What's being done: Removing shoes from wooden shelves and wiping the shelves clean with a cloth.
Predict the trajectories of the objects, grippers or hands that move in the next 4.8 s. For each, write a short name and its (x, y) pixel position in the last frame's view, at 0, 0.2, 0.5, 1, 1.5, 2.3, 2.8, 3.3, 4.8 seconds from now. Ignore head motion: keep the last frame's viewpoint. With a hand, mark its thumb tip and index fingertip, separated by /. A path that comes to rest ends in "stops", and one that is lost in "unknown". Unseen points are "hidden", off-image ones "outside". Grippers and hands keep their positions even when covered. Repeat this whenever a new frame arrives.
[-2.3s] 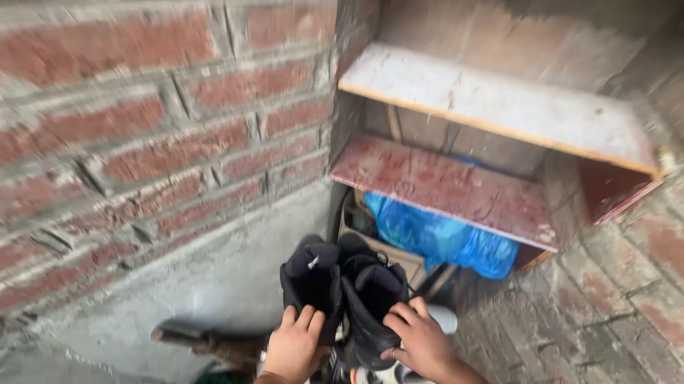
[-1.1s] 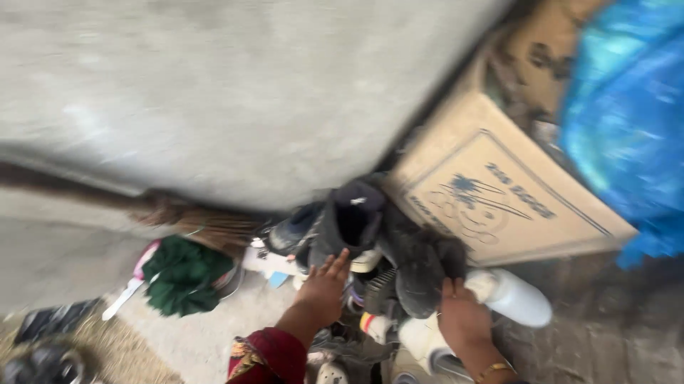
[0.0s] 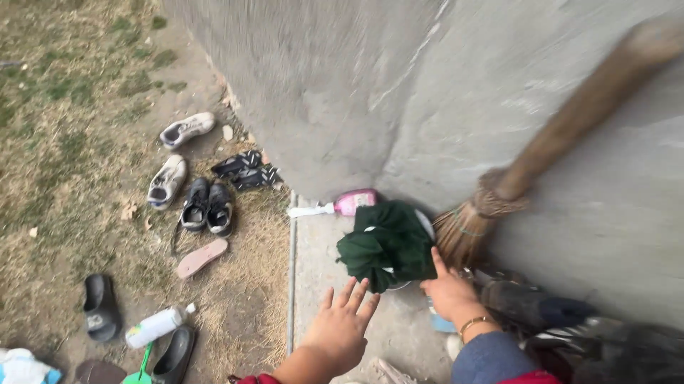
dark green cloth: (386, 245) (383, 248) (411, 279) hidden hidden hidden hidden hidden hidden
left hand: (365, 339)/(378, 295) (356, 341)/(370, 295) (390, 336)/(390, 245) unknown
right hand: (440, 294)/(420, 294) (429, 288)/(429, 282) (466, 316)/(441, 295) unknown

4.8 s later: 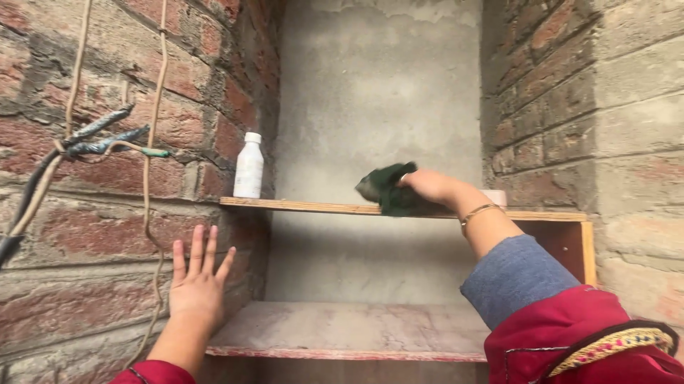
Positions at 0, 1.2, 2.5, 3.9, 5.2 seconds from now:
dark green cloth: (393, 189) outside outside (408, 210) (285, 203)
left hand: (206, 295)/(234, 249) outside outside (297, 240)/(290, 214) (279, 241)/(286, 210)
right hand: (401, 182)/(397, 193) outside outside (414, 218)/(428, 219) (301, 216)/(313, 226)

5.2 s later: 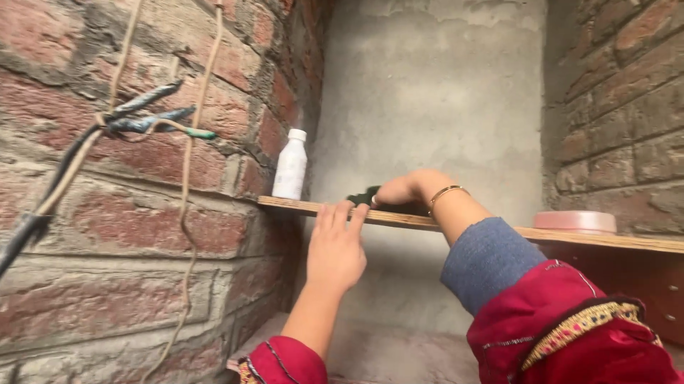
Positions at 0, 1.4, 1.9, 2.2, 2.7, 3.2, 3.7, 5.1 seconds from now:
dark green cloth: (367, 198) (541, 380) (476, 357) (540, 365) (405, 355) (502, 340) (379, 340) (315, 331)
left hand: (354, 237)/(363, 207) outside/(358, 380) outside outside outside outside outside outside/(249, 373)
right hand: (384, 212)/(391, 224) (494, 382)/(470, 376) (472, 379)/(451, 364) (516, 372)/(516, 383) (371, 358)/(370, 372) (479, 345)/(484, 353) (370, 355)/(361, 368) (341, 330)/(308, 331)

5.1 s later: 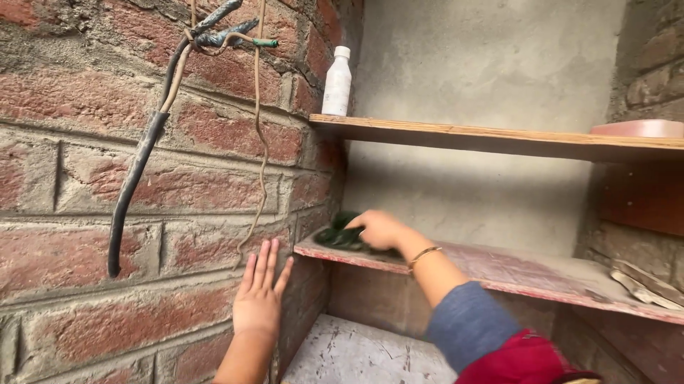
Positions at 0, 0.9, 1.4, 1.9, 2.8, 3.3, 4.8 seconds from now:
dark green cloth: (348, 234) (381, 249) (516, 273) (411, 275) (589, 318) (405, 271) (452, 249)
left hand: (246, 296)/(295, 258) (278, 345)/(293, 299) (278, 380)/(294, 334) outside/(287, 366) outside/(315, 324) outside/(291, 340) (458, 289)/(445, 293)
right hand: (371, 233)/(343, 234) (362, 261)/(342, 253) (534, 300)/(495, 284) (374, 280)/(359, 280) (529, 303)/(517, 311) (394, 267)/(366, 260) (460, 259)/(435, 258)

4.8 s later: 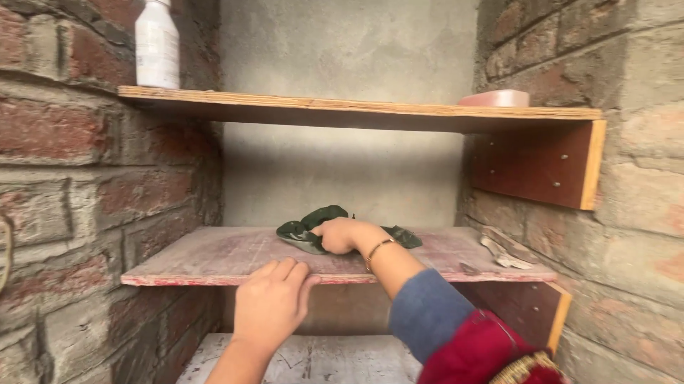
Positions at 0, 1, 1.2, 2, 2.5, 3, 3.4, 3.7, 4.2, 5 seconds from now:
dark green cloth: (329, 229) (354, 231) (386, 238) (377, 239) (377, 239) (377, 239) (377, 239) (377, 239) (377, 239) (383, 247)
pale wood scraps: (506, 252) (506, 252) (506, 252) (486, 244) (487, 241) (491, 228) (491, 233) (486, 234) (466, 226) (578, 82)
right hand: (331, 240)/(311, 242) (347, 243)/(323, 245) (376, 251)/(360, 250) (485, 253)/(488, 239) (490, 243)/(493, 231) (494, 225)/(503, 224) (501, 241)/(509, 238) (502, 250)/(509, 243) (479, 234)/(484, 231) (646, 86)/(640, 63)

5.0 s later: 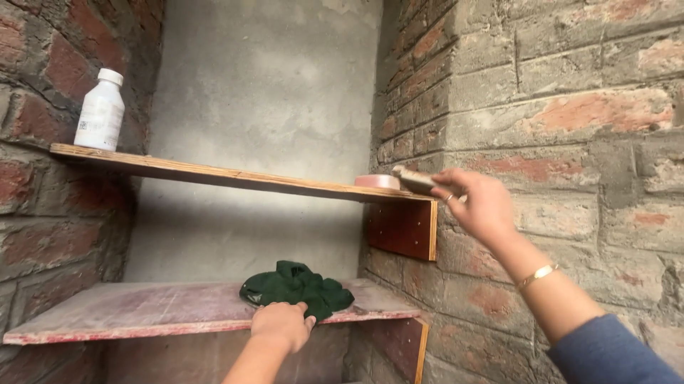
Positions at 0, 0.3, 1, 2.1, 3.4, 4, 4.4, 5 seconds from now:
dark green cloth: (296, 291) (290, 291) (296, 291) (356, 278) (313, 296) (265, 299) (227, 289) (179, 277)
pale wood scraps: (417, 179) (400, 179) (393, 186) (397, 182) (397, 182) (397, 182) (397, 182) hidden
left hand: (313, 316)/(301, 316) (314, 316)/(296, 321) (304, 304)/(298, 309) (246, 319)/(248, 306) (208, 378)/(210, 333) outside/(72, 369) (7, 371)/(27, 316) (2, 361)/(8, 307)
right hand: (435, 188)/(433, 176) (410, 184)/(408, 179) (368, 177)/(380, 172) (357, 286)/(358, 285) (334, 305)/(321, 300) (237, 308)/(238, 314) (231, 292)/(236, 301) (174, 276)/(177, 282)

